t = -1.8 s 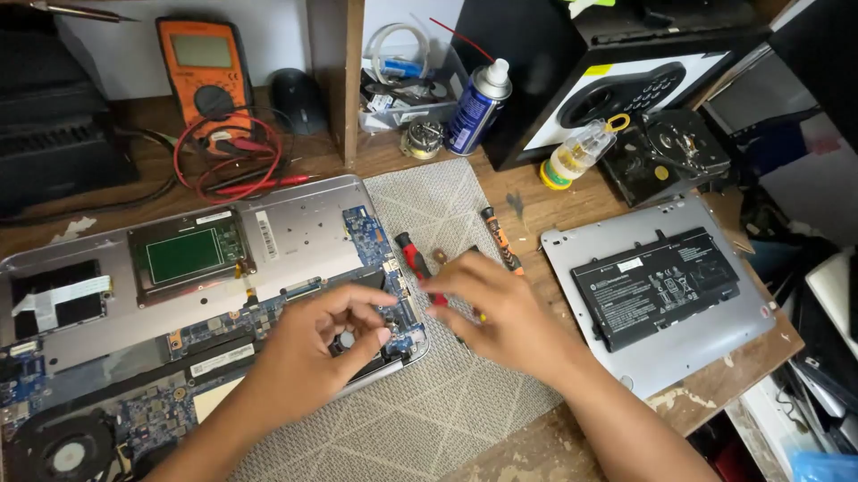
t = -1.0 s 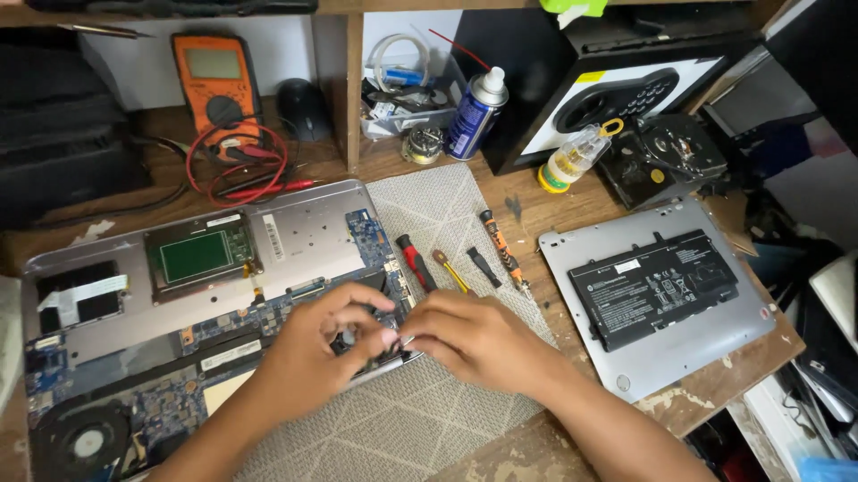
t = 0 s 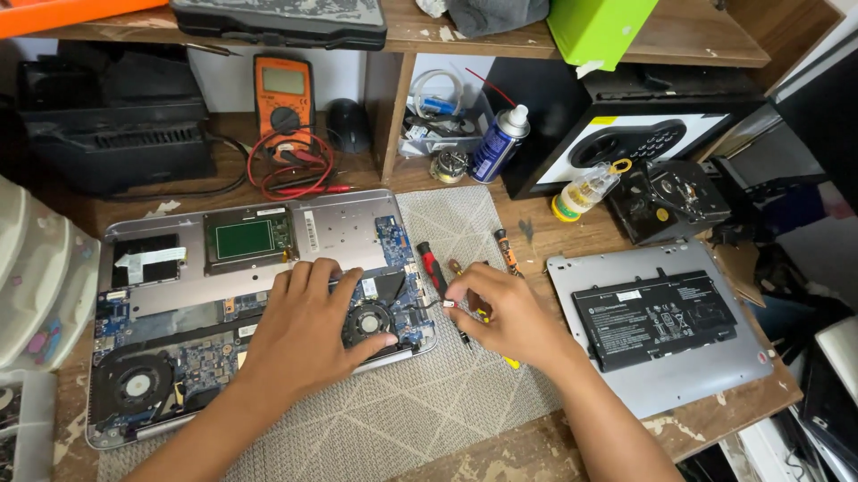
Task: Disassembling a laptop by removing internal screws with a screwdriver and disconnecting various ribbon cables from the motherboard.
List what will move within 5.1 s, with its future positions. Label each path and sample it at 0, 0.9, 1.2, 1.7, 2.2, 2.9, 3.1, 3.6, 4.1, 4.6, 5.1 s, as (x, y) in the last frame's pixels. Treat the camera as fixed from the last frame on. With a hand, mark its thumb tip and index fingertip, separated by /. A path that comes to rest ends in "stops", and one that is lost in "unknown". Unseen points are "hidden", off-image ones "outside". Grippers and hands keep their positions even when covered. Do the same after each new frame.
red and black screwdriver: (437, 274) (437, 274) (437, 274) (437, 274) (440, 278) (473, 265) (477, 272) (466, 285) (468, 285) (460, 298) (460, 294)
short black cable with white connector: (436, 304) (436, 320) (418, 339) (390, 336) (402, 334) (412, 350) (416, 349) hidden hidden hidden hidden
left hand: (393, 340)/(356, 270) (417, 356)/(396, 314) (411, 349)/(399, 342) (396, 334)/(393, 337) (401, 336)/(383, 342) (409, 355)/(382, 360) (414, 355)/(390, 357) (427, 354)/(401, 356) (427, 356)/(402, 358) (418, 352)/(420, 349) (417, 358)/(427, 346)
right hand: (449, 312)/(452, 307) (436, 330)/(441, 322) (423, 345)/(429, 330) (449, 306)/(445, 278) (439, 303)/(442, 269) (464, 290)/(517, 213) (461, 293)/(512, 220) (448, 307)/(482, 254) (450, 308)/(481, 259) (447, 320)/(472, 278) (446, 317)/(469, 272)

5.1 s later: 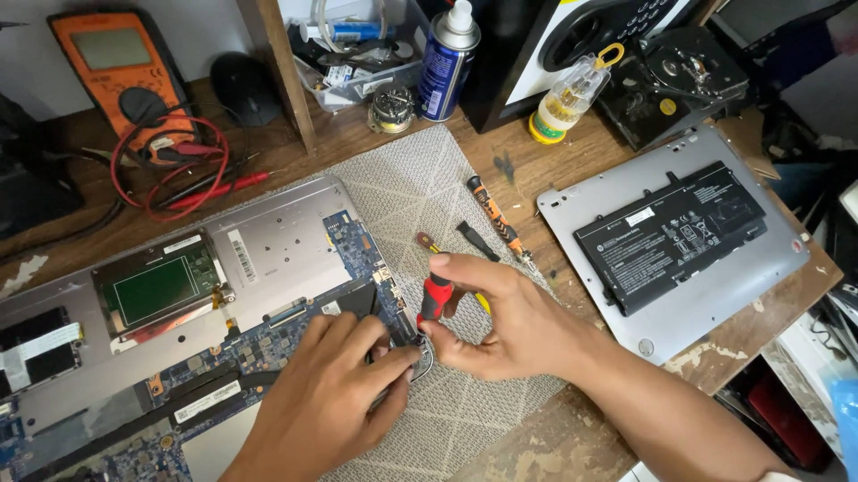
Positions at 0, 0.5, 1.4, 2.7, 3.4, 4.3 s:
red and black screwdriver: (433, 300) (440, 313) (446, 315) (595, 204) (447, 289) (457, 282)
left hand: (405, 374)/(413, 355) (404, 375)/(414, 354) (406, 375)/(413, 358) (408, 380)/(421, 363) (420, 396)/(418, 346) (428, 405)/(417, 365)
right hand: (426, 321)/(437, 270) (430, 326)/(444, 286) (432, 330)/(444, 289) (542, 224)/(620, 133) (445, 293)/(486, 223) (450, 285)/(507, 214)

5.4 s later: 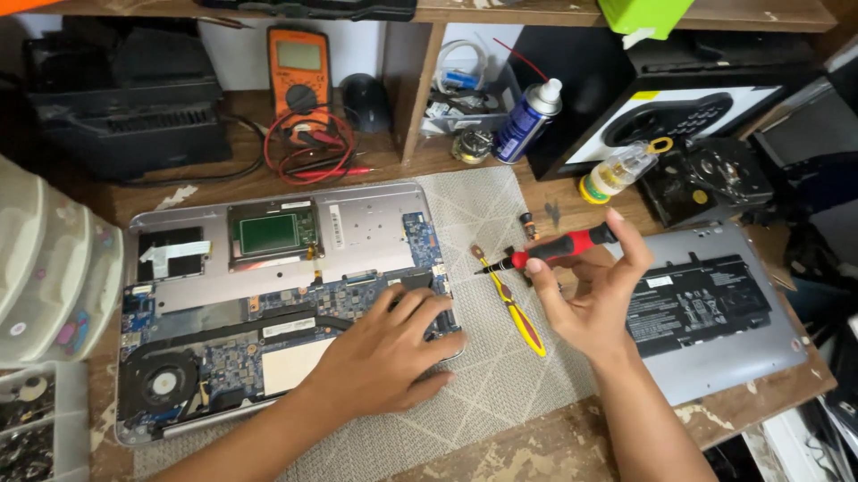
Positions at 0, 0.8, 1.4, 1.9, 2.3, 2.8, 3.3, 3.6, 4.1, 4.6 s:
red and black screwdriver: (552, 249) (680, 223) (640, 224) (624, 209) (607, 209) (640, 198) (609, 202) (624, 209) (545, 244) (535, 256)
left hand: (453, 375)/(454, 343) (452, 373)/(463, 332) (440, 360)/(449, 309) (438, 355)/(445, 311) (437, 351)/(444, 307) (440, 356)/(446, 313) (442, 350)/(446, 313) (444, 363)/(452, 315) (438, 358)/(454, 308) (432, 347)/(444, 333)
right hand: (533, 262)/(603, 218) (662, 217)/(767, 183) (629, 219)/(700, 175) (617, 206)/(654, 163) (595, 218)/(613, 179) (628, 203)/(684, 160) (599, 208)/(651, 167) (614, 210)/(678, 175) (532, 249)/(598, 192) (540, 255)/(574, 197)

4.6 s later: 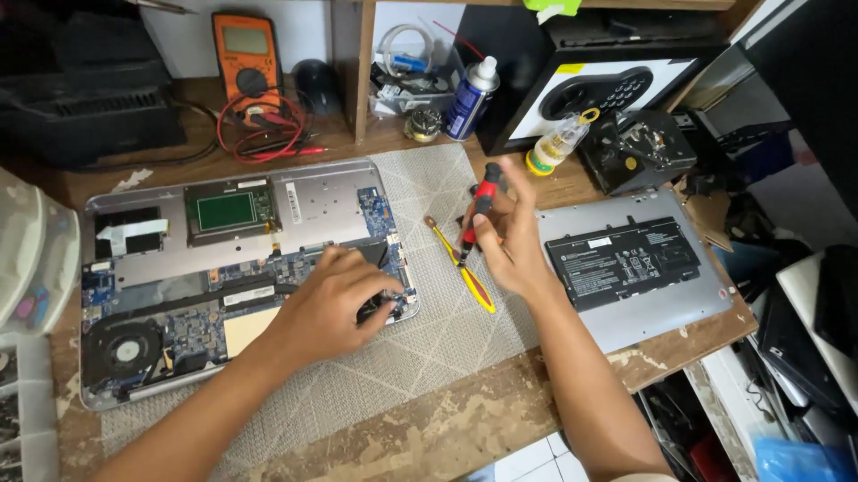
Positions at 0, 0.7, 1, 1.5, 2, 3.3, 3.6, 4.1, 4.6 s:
red and black screwdriver: (476, 217) (435, 250) (426, 254) (496, 221) (515, 221) (512, 231) (503, 223) (500, 234) (503, 227)
short black cable with white connector: hidden (396, 284) (395, 280) (452, 215) (473, 217) (480, 234) hidden hidden hidden
left hand: (388, 308)/(399, 294) (381, 285)/(391, 285) (379, 287)/(390, 287) (379, 287)/(388, 246) (366, 295)/(394, 297) (368, 293)/(392, 300) (364, 291)/(381, 302) (358, 279)/(376, 282) (361, 279)/(377, 282)
right hand: (481, 217)/(505, 160) (413, 282)/(403, 268) (411, 284)/(400, 273) (465, 245)/(460, 233) (492, 237)/(488, 227) (498, 241)/(487, 233) (486, 249)/(484, 245) (489, 253)/(492, 252) (490, 247)/(492, 247)

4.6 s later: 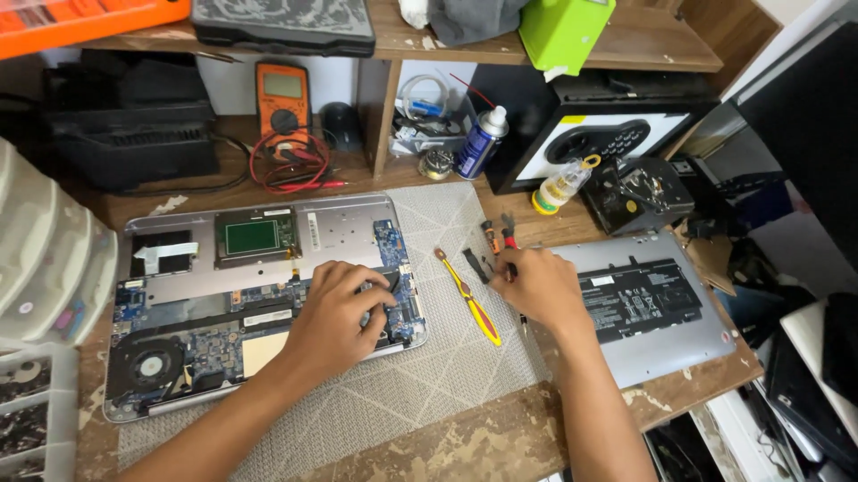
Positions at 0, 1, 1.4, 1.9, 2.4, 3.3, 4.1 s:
red and black screwdriver: (512, 261) (430, 299) (442, 296) (445, 299) (441, 292) (441, 292) (473, 268)
left hand: (376, 305)/(391, 309) (398, 328)/(408, 323) (400, 330)/(403, 324) (409, 341)/(406, 338) (409, 337)/(406, 337) (406, 328)/(403, 328) (416, 350)/(414, 308)
right hand: (499, 280)/(501, 280) (414, 321)/(407, 320) (426, 327)/(417, 315) (436, 324)/(420, 314) (432, 319)/(424, 314) (427, 320)/(422, 313) (445, 276)/(445, 270)

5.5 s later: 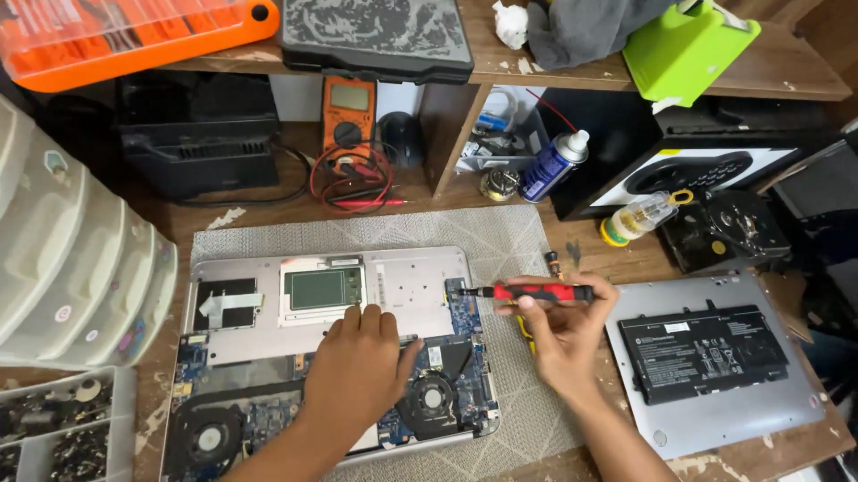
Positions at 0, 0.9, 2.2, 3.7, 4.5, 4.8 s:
red and black screwdriver: (530, 292) (492, 292) (473, 301) (513, 300) stops
left hand: (418, 344)/(380, 334) (378, 321)/(401, 289) (325, 330)/(346, 305) (431, 335)/(429, 323) stops
right hand: (522, 301)/(565, 281) (498, 303)/(527, 294) (478, 312)/(501, 299) (530, 300)/(550, 280) (534, 302)/(558, 280) (534, 305)/(560, 283)

